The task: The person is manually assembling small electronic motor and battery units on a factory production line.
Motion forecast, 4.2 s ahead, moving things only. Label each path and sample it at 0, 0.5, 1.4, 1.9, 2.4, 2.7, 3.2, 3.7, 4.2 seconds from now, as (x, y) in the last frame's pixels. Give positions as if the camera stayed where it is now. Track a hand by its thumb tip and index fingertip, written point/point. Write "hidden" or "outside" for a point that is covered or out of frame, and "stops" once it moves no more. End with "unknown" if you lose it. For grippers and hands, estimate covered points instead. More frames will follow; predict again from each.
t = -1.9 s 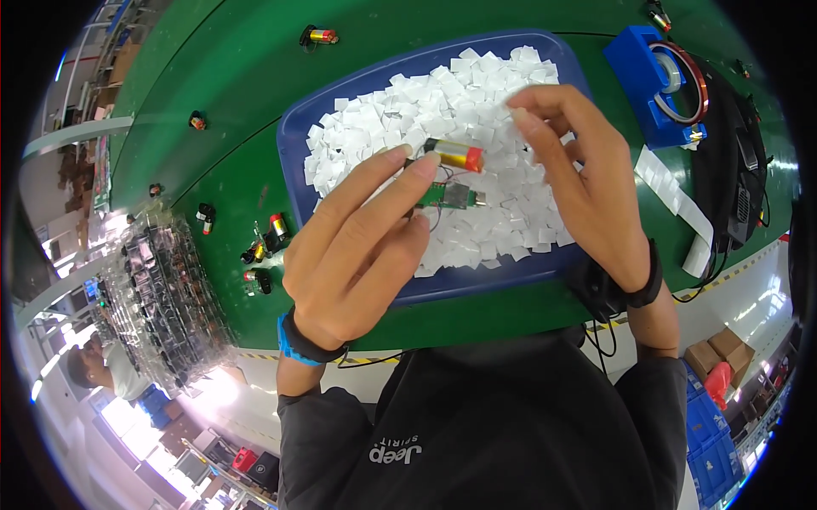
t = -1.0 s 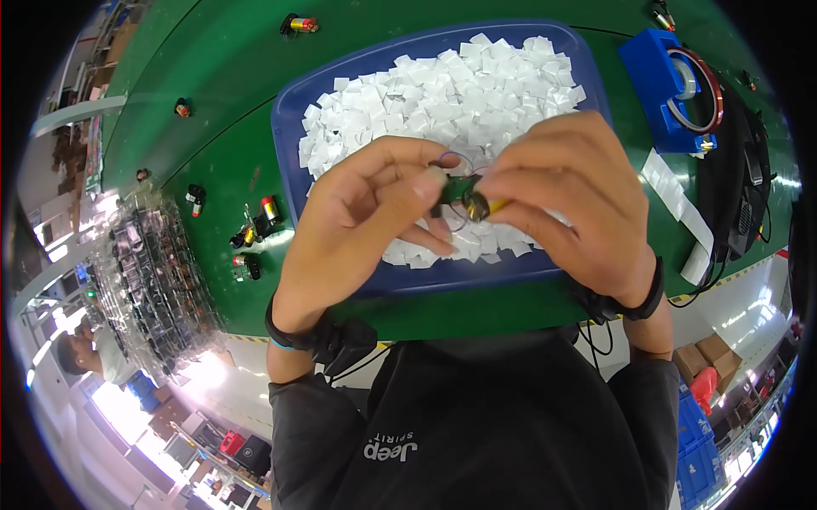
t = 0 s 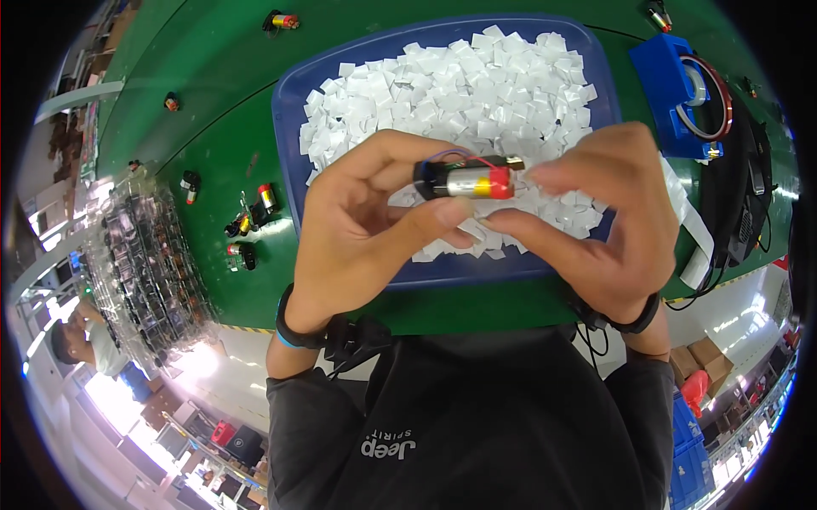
battery and circuit board unit: (467, 178) (493, 184) hidden hidden (276, 30) stops
battery and circuit board unit: (264, 204) (264, 204) (264, 204) (258, 202) (431, 199) (455, 190) (455, 176) (470, 168) (480, 201)
left hand: (463, 213)/(464, 159) (467, 231)/(459, 160) (275, 26)/(262, 17) (260, 215)/(241, 202) (387, 218)/(391, 206) (409, 213)/(425, 211) (411, 212)/(418, 217) (447, 214)/(445, 237) (423, 240)/(426, 268)
right hand: (512, 216)/(528, 175) (495, 222)/(506, 187) (502, 196)/(531, 179) (499, 201)/(518, 179) (481, 231)/(482, 186) (495, 204)/(490, 160) (494, 211)/(492, 189) (505, 199)/(503, 190) (520, 176)/(499, 137)

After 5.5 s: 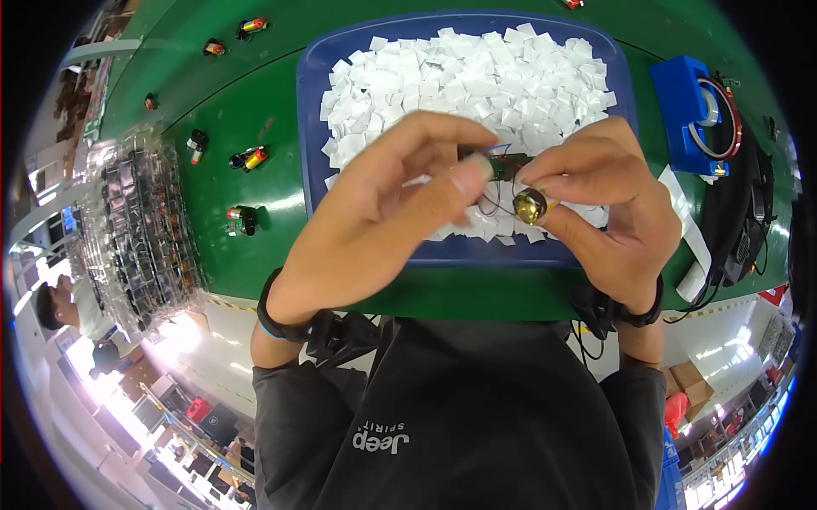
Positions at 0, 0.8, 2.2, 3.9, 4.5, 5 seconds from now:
battery and circuit board unit: (513, 186) (490, 186) outside (254, 16) stops
battery and circuit board unit: (573, 3) (573, 3) (573, 3) (419, 132) (487, 137) (478, 142)
left hand: (474, 169)/(488, 148) (489, 223)/(496, 167) outside (457, 199)/(468, 181) (471, 215)/(467, 147) (464, 200)/(461, 151)
right hand: (533, 211)/(552, 190) (522, 207)/(535, 171) (525, 173)/(531, 137) (502, 191)/(496, 151) (517, 188)/(515, 157) (514, 178)/(516, 158)

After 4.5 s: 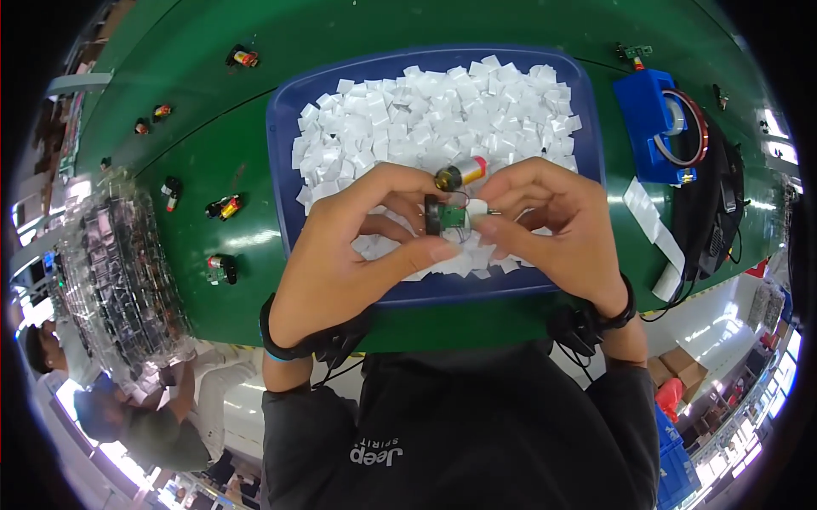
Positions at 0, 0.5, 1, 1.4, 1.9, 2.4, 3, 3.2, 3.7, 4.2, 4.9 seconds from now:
battery and circuit board unit: (456, 199) (447, 203) (455, 203) (445, 240) (429, 247) (420, 255) (438, 222) (443, 212) (454, 191) (467, 214) (478, 207)
left hand: (444, 259)/(436, 194) (437, 244)/(430, 197) (433, 229)/(436, 200) (422, 240)/(431, 224) (422, 214)/(453, 189) (433, 220)/(459, 196) (373, 229)/(380, 198) (396, 211)/(404, 184) (444, 222)/(441, 171) (456, 244)/(457, 186) (460, 221)/(474, 185)
right hand: (486, 227)/(483, 197) (483, 217)/(484, 197) (497, 198)/(494, 150) (476, 247)/(470, 221) (478, 253)/(479, 240) (477, 266)/(461, 257) (433, 248)/(439, 230) (452, 231)/(463, 215) (509, 225)/(527, 194) (474, 260)/(489, 215) (484, 228)/(468, 219)

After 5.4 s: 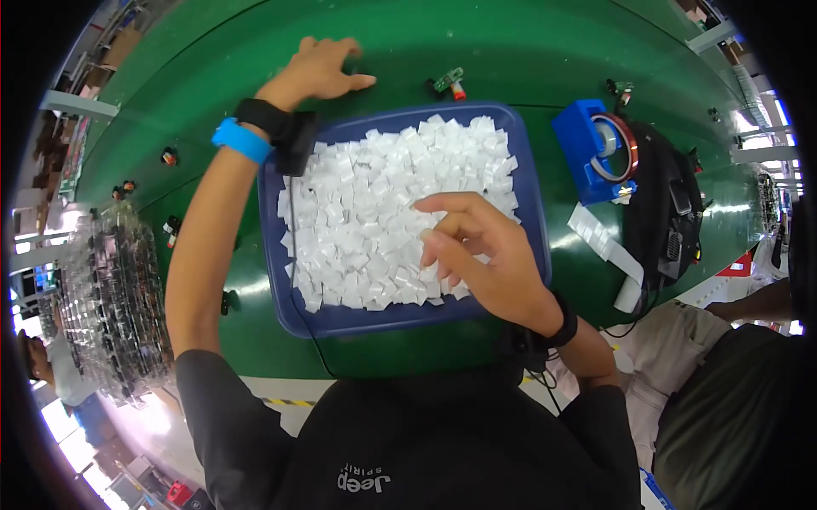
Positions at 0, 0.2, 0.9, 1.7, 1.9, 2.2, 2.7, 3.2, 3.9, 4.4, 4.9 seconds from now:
battery and circuit board unit: (267, 161) (214, 133) stops
battery and circuit board unit: (448, 84) (438, 88) (394, 211) (399, 238) (396, 226) (398, 229) (412, 227) (413, 253) (377, 267) (357, 280) (367, 251)
left hand: (364, 83)/(350, 70) (430, 83)/(430, 64) (377, 240)/(396, 224) (403, 275)/(395, 240) (406, 260)/(393, 233) (405, 255)/(393, 231) (400, 255)/(391, 237) (376, 270)/(383, 264) (397, 264)/(418, 251) (393, 247)/(411, 245) (397, 259)/(419, 239)
right hand: (436, 242)/(419, 213) (437, 243)/(423, 215) (426, 250)/(422, 227) (431, 256)/(435, 243) (434, 257)/(438, 239) (436, 252)/(438, 233) (447, 240)/(438, 189) (410, 268)/(416, 248) (426, 284)/(425, 276) (426, 294)/(414, 284) (442, 272)/(424, 258)

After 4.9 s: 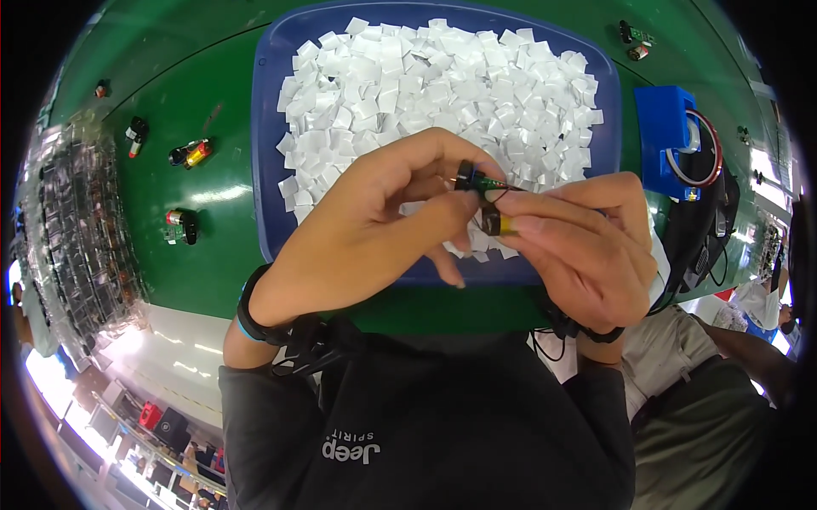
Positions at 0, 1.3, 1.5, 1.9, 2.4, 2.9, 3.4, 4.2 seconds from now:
battery and circuit board unit: (485, 200) (565, 193) (567, 199) (562, 168) (530, 23) outside stops
battery and circuit board unit: (636, 40) (636, 40) (636, 40) (636, 40) (636, 40) (525, 106) (493, 178) (507, 169)
left hand: (463, 199)/(495, 177) (476, 218)/(490, 159) (476, 219)/(497, 167) (494, 175)/(509, 129) outside (474, 112)/(530, 74) (434, 180)/(478, 173) (460, 202)/(493, 162)
right hand: (515, 229)/(519, 212) (522, 217)/(523, 206) (522, 218)/(513, 217) (525, 191)/(505, 187) (517, 184)/(517, 162) (555, 166)/(550, 131) (510, 201)/(498, 186) (515, 206)/(523, 179)

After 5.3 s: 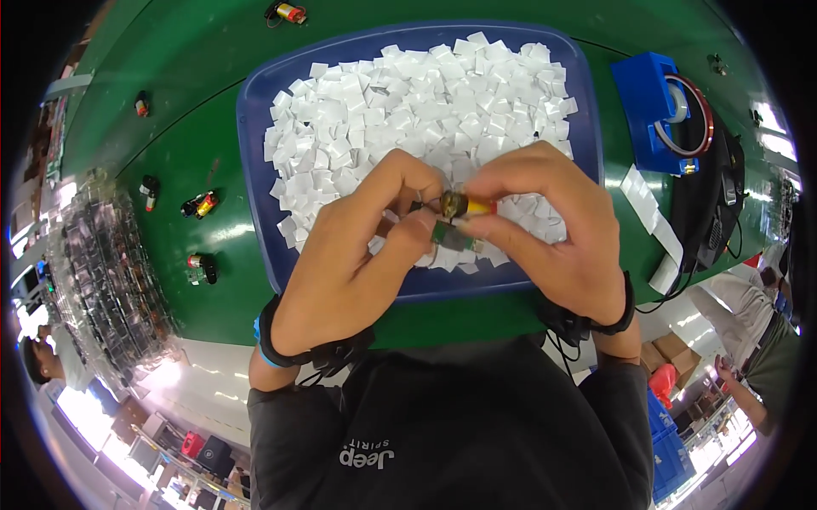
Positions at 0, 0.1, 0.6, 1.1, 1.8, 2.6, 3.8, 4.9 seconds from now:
battery and circuit board unit: (453, 218) (447, 224) (455, 226) (458, 218) (448, 236) (448, 207) (293, 13) (219, 51)
battery and circuit board unit: (199, 204) (199, 204) (199, 204) (199, 204) (199, 204) (199, 204) (199, 204) (459, 187)
left hand: (422, 216)/(433, 205) (417, 211)/(433, 208) (432, 207)/(461, 178) (436, 238)/(468, 191) (430, 196)/(456, 187) (446, 236)/(447, 174) (289, 11)/(279, 16) (429, 178)/(450, 213)
right hand: (476, 232)/(477, 182) (480, 240)/(479, 197) (485, 234)/(497, 213) (495, 235)/(496, 206) (491, 258)/(484, 234) (492, 226)/(510, 203) (495, 211)/(461, 169) (498, 218)/(492, 193)

